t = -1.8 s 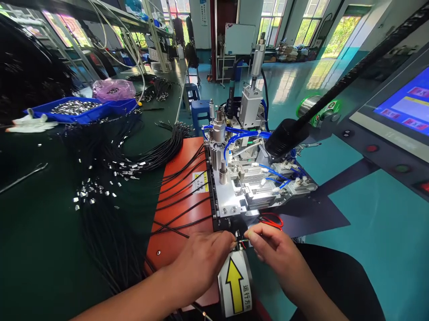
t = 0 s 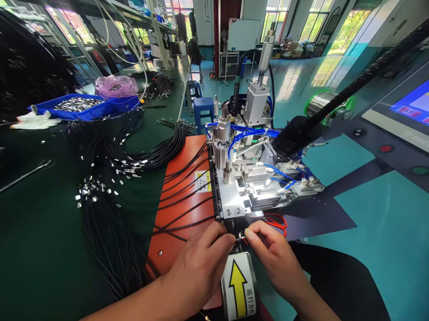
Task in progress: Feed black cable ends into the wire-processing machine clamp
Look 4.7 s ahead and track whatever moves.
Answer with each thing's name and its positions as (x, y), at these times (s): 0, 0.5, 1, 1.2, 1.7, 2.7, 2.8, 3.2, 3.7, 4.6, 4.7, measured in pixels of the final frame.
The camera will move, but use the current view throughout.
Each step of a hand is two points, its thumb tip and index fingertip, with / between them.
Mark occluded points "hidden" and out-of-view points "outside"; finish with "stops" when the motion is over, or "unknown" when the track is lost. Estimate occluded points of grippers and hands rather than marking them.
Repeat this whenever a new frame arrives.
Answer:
left hand: (227, 248)/(237, 246) (220, 248)/(235, 241) (218, 248)/(234, 242) stops
right hand: (247, 230)/(248, 244) (245, 230)/(245, 242) (245, 228)/(245, 241) (244, 228)/(245, 242) (246, 228)/(244, 238) (245, 229)/(243, 236) (245, 229)/(243, 236) (246, 227)/(245, 238) (247, 232)/(245, 239) stops

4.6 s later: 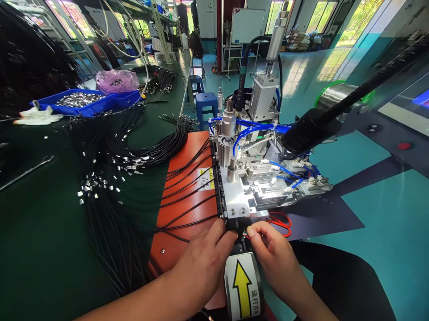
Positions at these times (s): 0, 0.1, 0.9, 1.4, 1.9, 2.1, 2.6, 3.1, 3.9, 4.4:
left hand: (219, 248)/(237, 242) (219, 248)/(237, 243) (226, 245)/(238, 242) (222, 251)/(235, 248) (224, 251)/(236, 246) (224, 251)/(237, 245) (224, 251)/(236, 246) (225, 251)/(236, 246) (226, 247)/(237, 244) (224, 258)/(234, 245)
right hand: (248, 229)/(247, 242) (249, 228)/(248, 242) (253, 226)/(250, 241) (248, 227)/(247, 242) (247, 237)/(248, 251) (248, 235)/(248, 249) (250, 235)/(248, 249) (252, 232)/(251, 246) (253, 235)/(248, 241) (250, 229)/(251, 243)

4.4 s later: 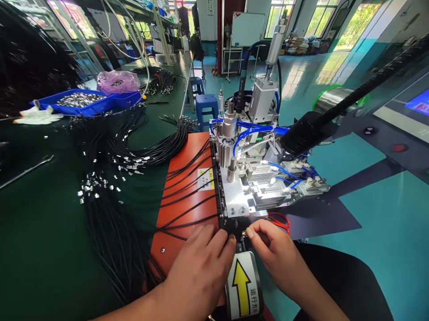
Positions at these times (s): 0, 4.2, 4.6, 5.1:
black cable with stripped wire ends: (178, 237) (187, 225) stops
left hand: (223, 258)/(234, 245) (239, 285)/(238, 274) (241, 250)/(238, 259) (239, 245)/(235, 257)
right hand: (249, 229)/(250, 242) (250, 283)/(244, 272) (257, 255)/(255, 240) (256, 256)/(252, 237)

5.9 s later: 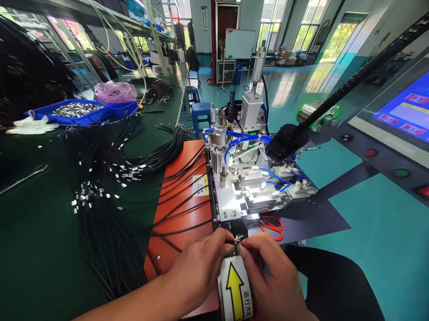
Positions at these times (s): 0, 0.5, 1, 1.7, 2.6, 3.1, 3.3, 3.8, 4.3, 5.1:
left hand: (228, 246)/(233, 250) (230, 245)/(229, 256) (231, 246)/(231, 257) (232, 247)/(230, 259) (231, 252)/(230, 263) (230, 249)/(230, 261) (231, 251)/(229, 262) (226, 250)/(232, 255) (227, 248)/(227, 257) (225, 248)/(225, 257)
right hand: (246, 250)/(242, 253) (241, 247)/(236, 252) (253, 243)/(247, 246) (247, 249)/(241, 239) (242, 253)/(235, 238) (243, 239)/(240, 250) (241, 236)/(244, 253) (243, 234)/(242, 250) (241, 240)/(242, 249) (238, 238)/(234, 244)

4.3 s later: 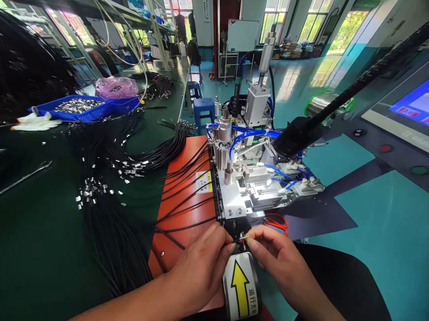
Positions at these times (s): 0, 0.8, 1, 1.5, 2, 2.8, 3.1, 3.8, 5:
left hand: (231, 246)/(232, 254) (230, 246)/(229, 255) (230, 247)/(230, 254) (231, 247)/(231, 256) (233, 251)/(233, 260) (228, 247)/(239, 244) (224, 246)/(238, 246) (220, 246)/(236, 244) (218, 246)/(234, 246)
right hand: (247, 238)/(247, 247) (243, 236)/(239, 241) (241, 236)/(238, 240) (240, 239)/(237, 247) (256, 238)/(250, 242) (248, 231)/(249, 244) stops

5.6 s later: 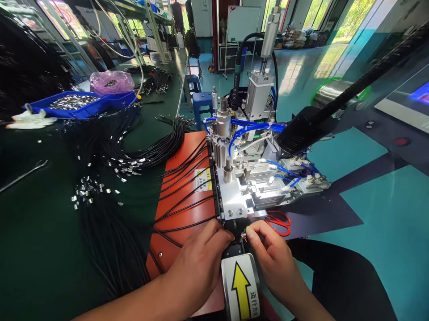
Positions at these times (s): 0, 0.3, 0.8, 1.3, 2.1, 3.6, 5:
left hand: (220, 247)/(234, 246) (220, 246)/(235, 246) (222, 245)/(235, 246) (223, 244)/(235, 245) (225, 246)/(234, 248) (225, 246)/(234, 247) (207, 266)/(223, 249)
right hand: (248, 229)/(246, 241) (248, 229)/(246, 242) (248, 230)/(246, 242) (248, 229)/(247, 242) (245, 239)/(246, 251) (251, 231)/(247, 240) (244, 269)/(245, 287)

